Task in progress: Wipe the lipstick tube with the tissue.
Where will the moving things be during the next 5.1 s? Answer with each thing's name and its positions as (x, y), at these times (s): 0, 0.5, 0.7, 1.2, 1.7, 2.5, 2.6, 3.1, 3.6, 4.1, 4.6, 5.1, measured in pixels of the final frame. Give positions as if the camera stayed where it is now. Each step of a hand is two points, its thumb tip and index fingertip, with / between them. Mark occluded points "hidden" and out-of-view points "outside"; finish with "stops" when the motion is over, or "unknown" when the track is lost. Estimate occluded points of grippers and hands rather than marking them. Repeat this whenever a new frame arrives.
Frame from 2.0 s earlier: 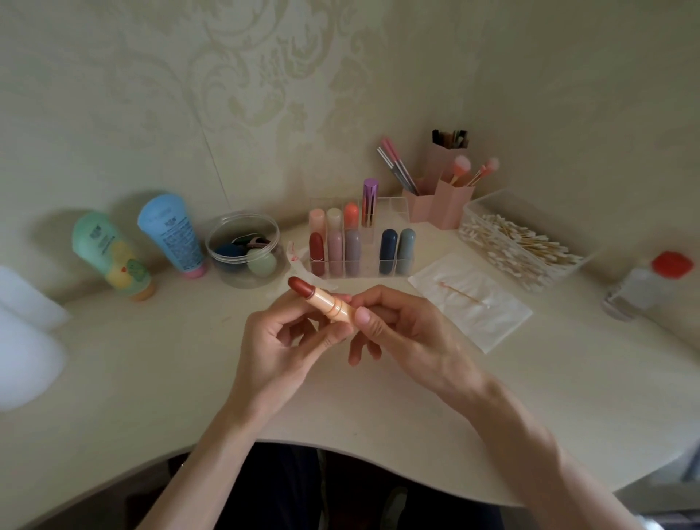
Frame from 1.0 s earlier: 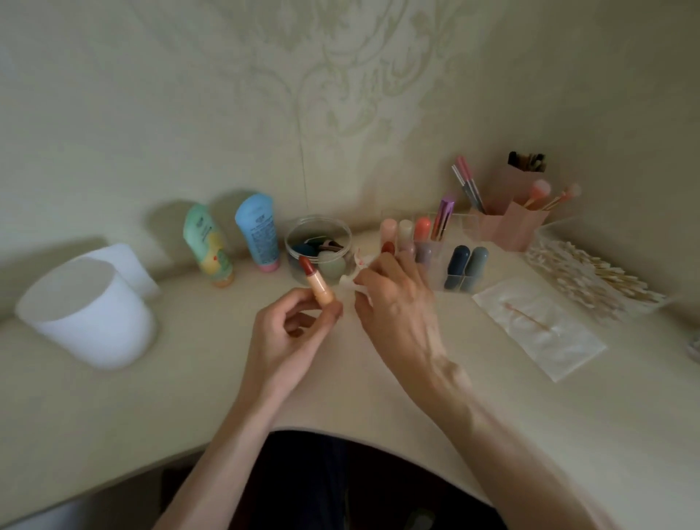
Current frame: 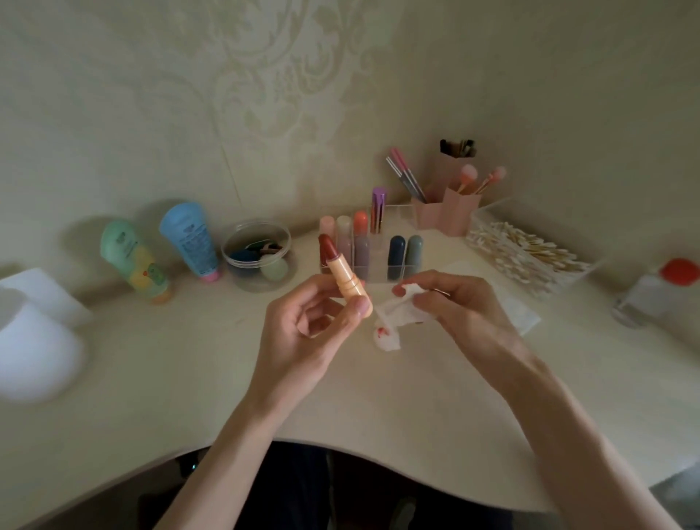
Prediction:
red lipstick in peach tube: (346, 276) (368, 286) (378, 286) (380, 293) (396, 297) (391, 298) (385, 293) (393, 294) (397, 289) (400, 288) (399, 288) (394, 291)
crumpled lipstick-stained tissue: (400, 313) (413, 300) (413, 292) (392, 302) (388, 294) (385, 299) (391, 304) (374, 285) (377, 289) stops
left hand: (365, 305)/(362, 295) (378, 317)/(382, 302) (384, 320)/(391, 305) (380, 320)/(379, 313) (385, 324)/(392, 313) (393, 324)/(381, 315) (390, 321)/(379, 309) (393, 329)/(379, 314) (393, 327)/(381, 313) (390, 322)/(390, 313) (384, 320)/(389, 317) (387, 328)/(386, 318)
right hand: (411, 295)/(398, 295) (408, 312)/(416, 272) (404, 306)/(414, 285) (409, 304)/(400, 291) (402, 309)/(387, 294) (393, 302)/(379, 303) (393, 304)/(377, 302) (390, 300)/(377, 299) (397, 296)/(383, 293) (396, 296)/(384, 295) (398, 298)/(384, 293) (394, 302)/(381, 297)

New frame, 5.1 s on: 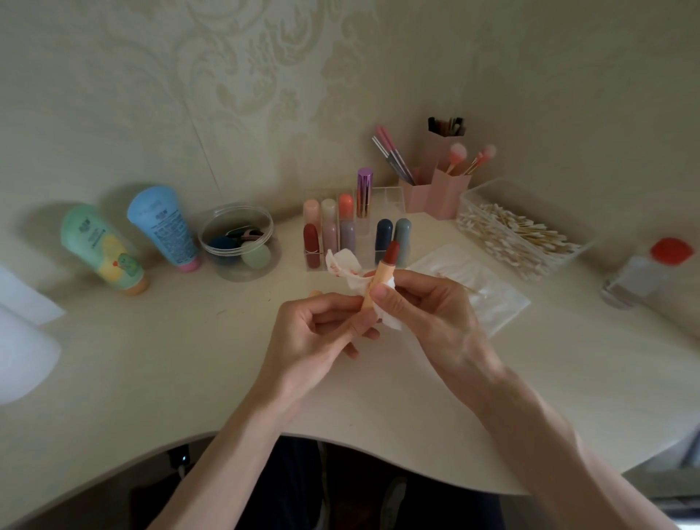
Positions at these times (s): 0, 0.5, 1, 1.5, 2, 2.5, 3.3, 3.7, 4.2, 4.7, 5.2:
red lipstick in peach tube: (381, 276) (376, 281) (384, 273) (386, 272) (384, 274) (376, 280) (379, 279) (373, 283) (347, 275) (379, 279) (382, 261)
crumpled lipstick-stained tissue: (359, 278) (355, 275) (362, 273) (361, 271) (360, 268) (354, 275) (353, 276) (387, 289) (383, 280) (430, 271) (431, 270)
left hand: (374, 315)/(373, 305) (379, 320)/(362, 309) (376, 313)/(367, 301) (372, 308)/(371, 297) (374, 313)/(371, 304) (375, 318)/(358, 313) (370, 313)/(368, 308) (374, 319)/(359, 311) (350, 308)/(355, 286) (389, 296)/(382, 291) (384, 269)/(379, 273)
right hand: (381, 289)/(367, 283) (380, 287)/(366, 282) (385, 276)/(368, 278) (386, 278)/(371, 276) (383, 279)/(371, 279) (375, 286)/(363, 283) (377, 286)/(367, 283) (379, 294)/(375, 294) (399, 275)/(388, 281) (442, 252)/(438, 263) (450, 250)/(444, 269)

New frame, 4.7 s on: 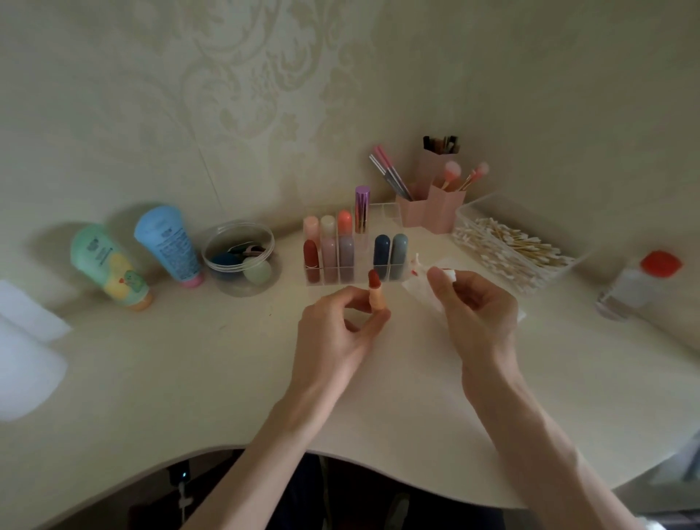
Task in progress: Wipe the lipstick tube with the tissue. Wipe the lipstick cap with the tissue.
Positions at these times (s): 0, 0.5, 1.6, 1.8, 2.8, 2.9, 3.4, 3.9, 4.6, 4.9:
red lipstick in peach tube: (376, 294) (379, 276) stops
crumpled lipstick-stained tissue: (427, 285) (427, 284) (425, 283) (428, 288) (385, 372) (388, 378) (388, 363) (394, 305) (354, 350) (367, 348)
left hand: (387, 310)/(380, 305) (382, 284)/(377, 288) (382, 285)/(375, 295) (384, 290)/(379, 289) (326, 310)/(317, 291) (322, 309)/(315, 295) (317, 309)/(317, 294) (309, 317)/(319, 294) (310, 319)/(316, 298) (319, 324)/(323, 302)
right hand: (437, 267)/(434, 277) (445, 265)/(440, 283) (444, 264)/(438, 275) (437, 276)/(439, 300) (351, 363)/(356, 315) (352, 372)/(353, 318) (369, 350)/(361, 334) (368, 308)/(377, 311) (351, 314)/(334, 325) (349, 318)/(350, 314)

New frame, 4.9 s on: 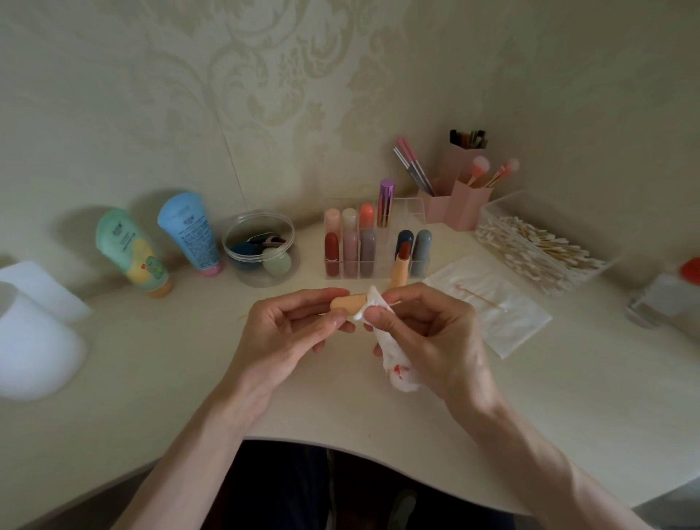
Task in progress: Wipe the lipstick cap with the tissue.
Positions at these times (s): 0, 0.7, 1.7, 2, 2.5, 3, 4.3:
crumpled lipstick-stained tissue: (390, 345) (371, 342) (377, 335) (374, 342) (378, 339) (381, 333) (384, 329)
left hand: (342, 319)/(345, 296) (334, 310)/(338, 290) (344, 311)/(359, 321) (342, 318)/(353, 308) (354, 328)/(352, 301) (353, 319)/(358, 313) (341, 302)/(357, 335)
right hand: (373, 313)/(374, 310) (397, 295)/(359, 314) (366, 322)/(366, 313) (370, 322)/(363, 311) (375, 316)/(364, 320) (368, 317)/(364, 318) (368, 318)/(365, 314)

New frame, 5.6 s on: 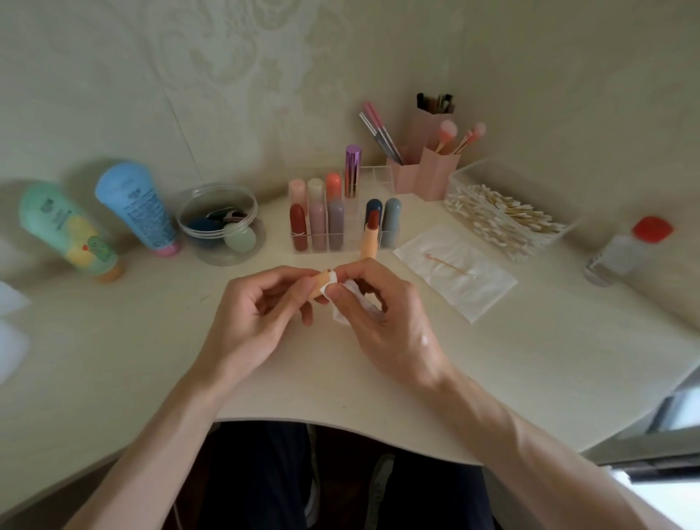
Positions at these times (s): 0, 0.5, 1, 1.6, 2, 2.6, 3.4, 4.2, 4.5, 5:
peach lipstick cap: (319, 283) (318, 279) (316, 280) (320, 282) (321, 278) (315, 281) (308, 276) (321, 292) (327, 300) (320, 287)
crumpled lipstick-stained tissue: (352, 302) (352, 299) (352, 299) (353, 296) (361, 294) (353, 297) (358, 284) (361, 330) (374, 337) (387, 309)
left hand: (312, 283)/(324, 286) (315, 289)/(323, 277) (317, 286)/(322, 274) (305, 273)/(330, 296) (302, 272)/(328, 281) (317, 292)/(320, 279) (308, 292)/(307, 269) (318, 305)/(323, 275) (317, 311)/(327, 286) (316, 301)/(319, 275)
right hand: (335, 287)/(334, 284) (337, 286)/(334, 284) (335, 287)/(334, 283) (340, 284)/(337, 281) (341, 282)/(339, 279) (335, 286)/(333, 282) (356, 271)/(349, 272) (346, 293)/(341, 288) (341, 298)/(344, 305) (376, 283)/(369, 280)

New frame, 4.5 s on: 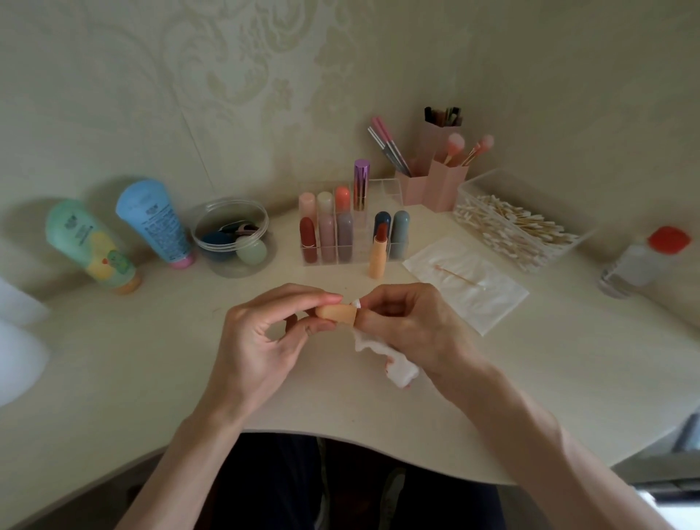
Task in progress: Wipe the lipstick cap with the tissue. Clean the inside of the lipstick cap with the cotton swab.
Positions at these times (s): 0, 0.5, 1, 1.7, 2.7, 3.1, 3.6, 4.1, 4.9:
peach lipstick cap: (336, 313) (329, 299) (320, 293) (319, 291) (317, 299) stops
crumpled lipstick-stained tissue: (383, 350) (396, 321) (390, 304) (360, 285) stops
wooden cotton swab: (459, 276) hidden hidden hidden (350, 297) (345, 309) (343, 309) (349, 301) (345, 309)
left hand: (326, 323)/(336, 298) (325, 313)/(328, 287) (321, 303)/(322, 282) (317, 300)/(319, 284) (314, 300)/(321, 291) (310, 301)/(316, 288) (308, 302)/(316, 286) (314, 304)/(322, 290) (306, 299)/(316, 287)
right hand: (350, 310)/(353, 317) (385, 295)/(377, 292) (381, 299)/(381, 288) (458, 259)/(453, 257) (366, 291)/(370, 297) (358, 302)/(359, 306) (355, 306)/(353, 305) (361, 298)/(357, 302) (353, 306)/(353, 308)

